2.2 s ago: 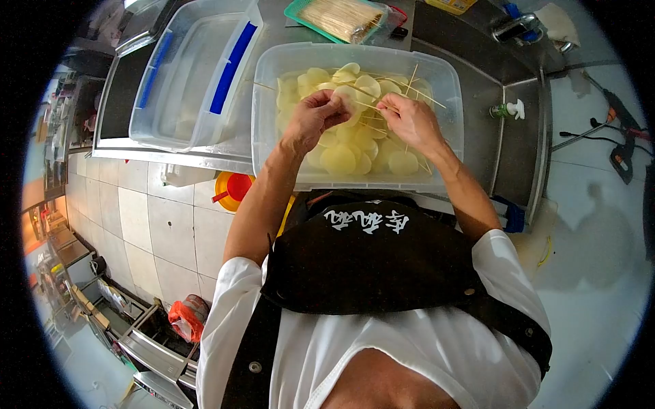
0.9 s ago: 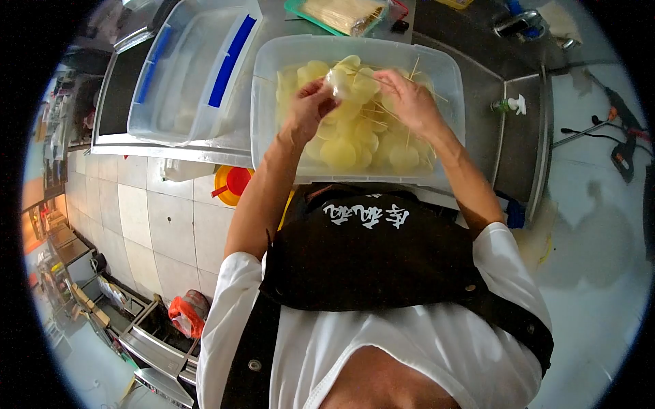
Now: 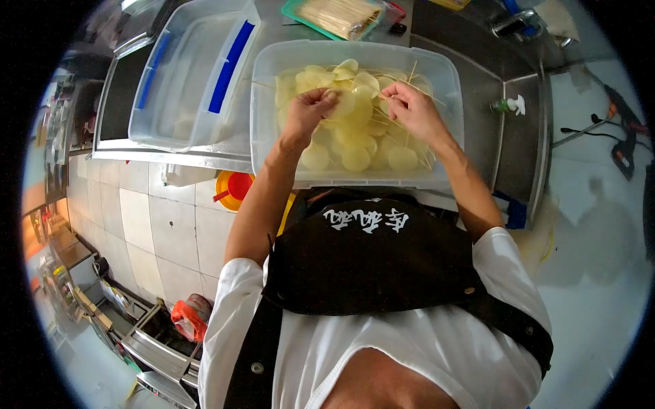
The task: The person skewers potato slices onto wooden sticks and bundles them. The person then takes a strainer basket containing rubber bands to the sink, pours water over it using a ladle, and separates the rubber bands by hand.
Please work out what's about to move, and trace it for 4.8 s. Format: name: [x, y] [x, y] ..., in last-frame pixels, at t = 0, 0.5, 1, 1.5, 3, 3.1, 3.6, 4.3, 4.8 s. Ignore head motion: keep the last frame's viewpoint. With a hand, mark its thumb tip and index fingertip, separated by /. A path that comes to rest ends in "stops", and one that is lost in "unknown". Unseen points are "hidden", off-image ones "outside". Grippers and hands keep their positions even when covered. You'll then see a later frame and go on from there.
thin round potato slice: [339, 103] [333, 97] [332, 98] [343, 102] [317, 76] stops
wooden skewer: [383, 96] [373, 103] [368, 99] [369, 105] hidden hidden hidden hidden hidden
wooden skewer: hidden hidden hidden hidden hidden [389, 96] [391, 106] [371, 104] [375, 103]
left hand: [335, 95]/[339, 96] [331, 96]/[329, 86] [335, 99]/[335, 85] [332, 99]/[333, 94] [351, 127]/[344, 96] [352, 119]/[346, 105] [338, 97]/[339, 95] [341, 99]/[340, 95] [342, 103]/[339, 95]
right hand: [387, 100]/[385, 97] [383, 109]/[382, 104] [390, 103]/[390, 98] [386, 107]/[384, 105] [394, 90]/[394, 86] [397, 94]/[395, 90] [394, 107]/[394, 99] [384, 106]/[383, 97] [392, 107]/[392, 98]

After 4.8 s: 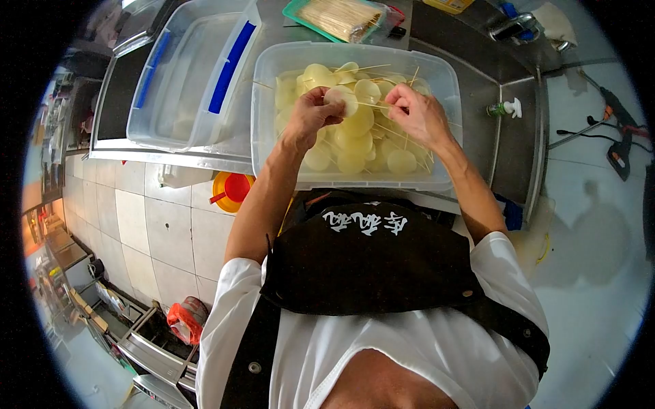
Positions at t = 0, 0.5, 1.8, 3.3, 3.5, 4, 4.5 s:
thin round potato slice: [342, 101] [339, 102] [299, 83] hidden hidden hidden hidden
left hand: [343, 104]/[339, 97] [343, 103]/[343, 98] [302, 89]/[293, 82] [361, 114]/[361, 112] [360, 110]/[359, 110] [336, 149]/[336, 134] [312, 120]/[307, 105]
right hand: [393, 109]/[393, 101] [384, 104]/[382, 99] [399, 92]/[401, 86] [468, 245]/[466, 252] [460, 258]/[463, 259] [431, 115]/[426, 102] [369, 96]/[374, 92]

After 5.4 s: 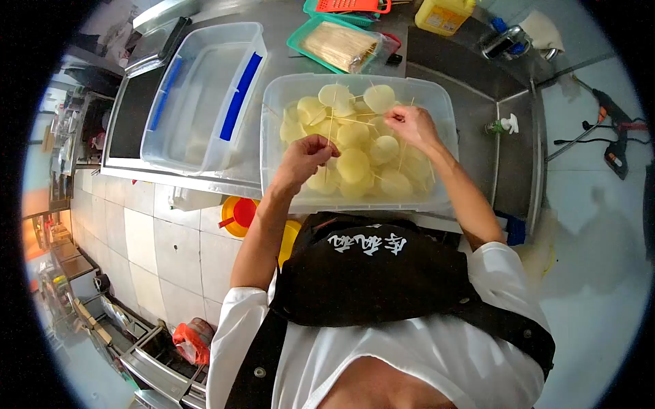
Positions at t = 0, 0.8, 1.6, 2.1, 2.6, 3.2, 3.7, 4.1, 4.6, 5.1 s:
bundle of skewered potato slices: [335, 103] [294, 105] [295, 110] [306, 110] [302, 112] [317, 106] [300, 108] [318, 107] [322, 109] [311, 106]
left hand: [331, 149]/[333, 151] [301, 135]/[306, 134] [307, 139]/[311, 134] [320, 136]/[323, 135] [308, 139]/[313, 139] [323, 136]/[329, 136] [309, 136]/[314, 134] [324, 136]/[326, 134] [322, 130]/[328, 133] [315, 129]/[326, 129]
right hand: [385, 120]/[386, 119] [355, 123]/[355, 122] [369, 138]/[369, 135] [337, 133]/[341, 131] [355, 143]/[360, 142] [321, 118]/[327, 119] [346, 147]/[352, 147] [321, 123]/[331, 124] [397, 134]/[402, 131] [329, 127]/[337, 128]

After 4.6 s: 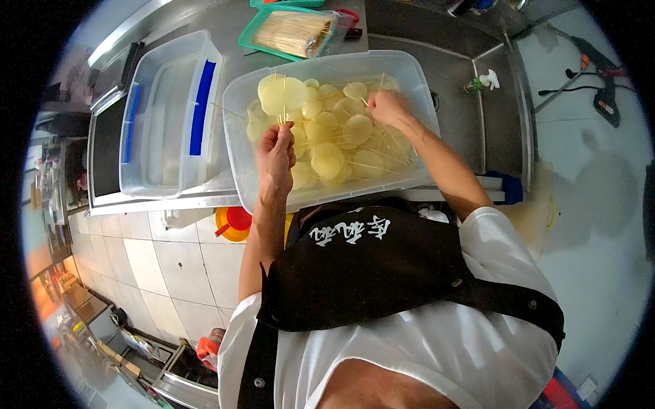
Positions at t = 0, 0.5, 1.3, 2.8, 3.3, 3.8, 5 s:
bundle of skewered potato slices: [281, 102] [269, 103] [260, 109] [267, 107] [262, 110] [256, 111] [262, 74]
left hand: [286, 125]/[293, 126] [277, 125]/[289, 123] [275, 128]/[283, 128] [279, 126]/[288, 123] [272, 132]/[282, 133] [274, 133]/[280, 131] [272, 100]/[287, 103]
right hand: [369, 110]/[374, 106] [292, 120]/[301, 118] [362, 120]/[366, 117] [301, 125]/[309, 119] [361, 116]/[359, 111] [379, 107]/[383, 104] [310, 105]/[298, 105]

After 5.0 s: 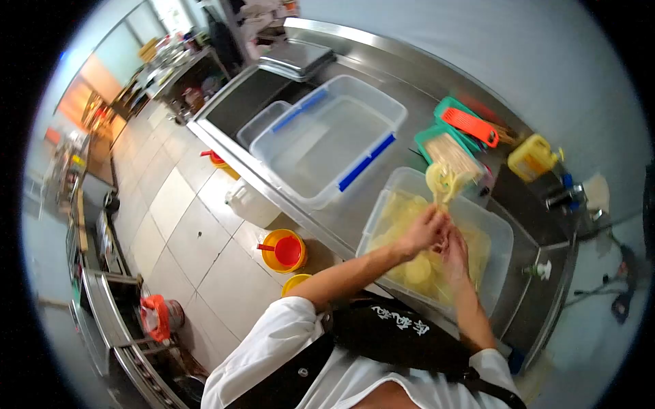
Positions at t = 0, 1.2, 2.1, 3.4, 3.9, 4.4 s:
bundle of skewered potato slices: [442, 187] [244, 336] [169, 386] [84, 277] [72, 262] hidden
left hand: [442, 210]/[445, 218] [274, 345]/[282, 333] [170, 373]/[168, 370] [86, 263]/[88, 262] [74, 249]/[74, 248] [75, 247]/[76, 246]
right hand: [452, 228]/[442, 221] [286, 350]/[277, 337] [168, 371]/[172, 367] [81, 258]/[80, 258] [72, 243]/[71, 245] [73, 239]/[73, 238]

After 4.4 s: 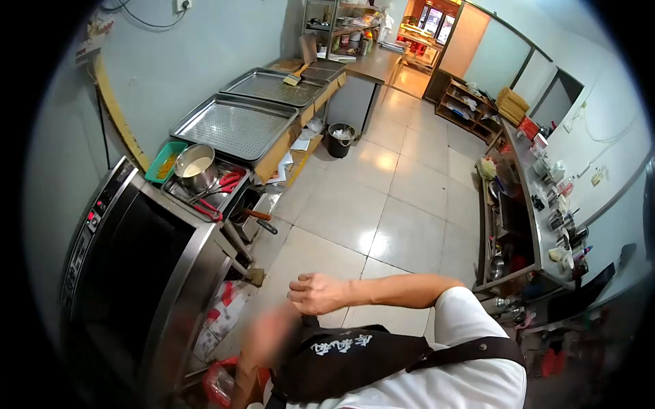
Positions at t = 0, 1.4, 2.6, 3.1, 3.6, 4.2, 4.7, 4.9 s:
green plastic strainer basket with rubber bands: [166, 163] [166, 163] [153, 142] [231, 333] outside outside hidden hidden
bundle of skewered potato slices: hidden [215, 208] [289, 282] [407, 365] outside outside hidden hidden
left hand: [284, 323]/[285, 312] [213, 206]/[220, 204] [254, 268]/[262, 268] [367, 374]/[369, 367] outside outside unknown
right hand: [306, 310]/[307, 304] [171, 144]/[168, 147] [157, 115]/[156, 115] [196, 304]/[193, 309] outside unknown

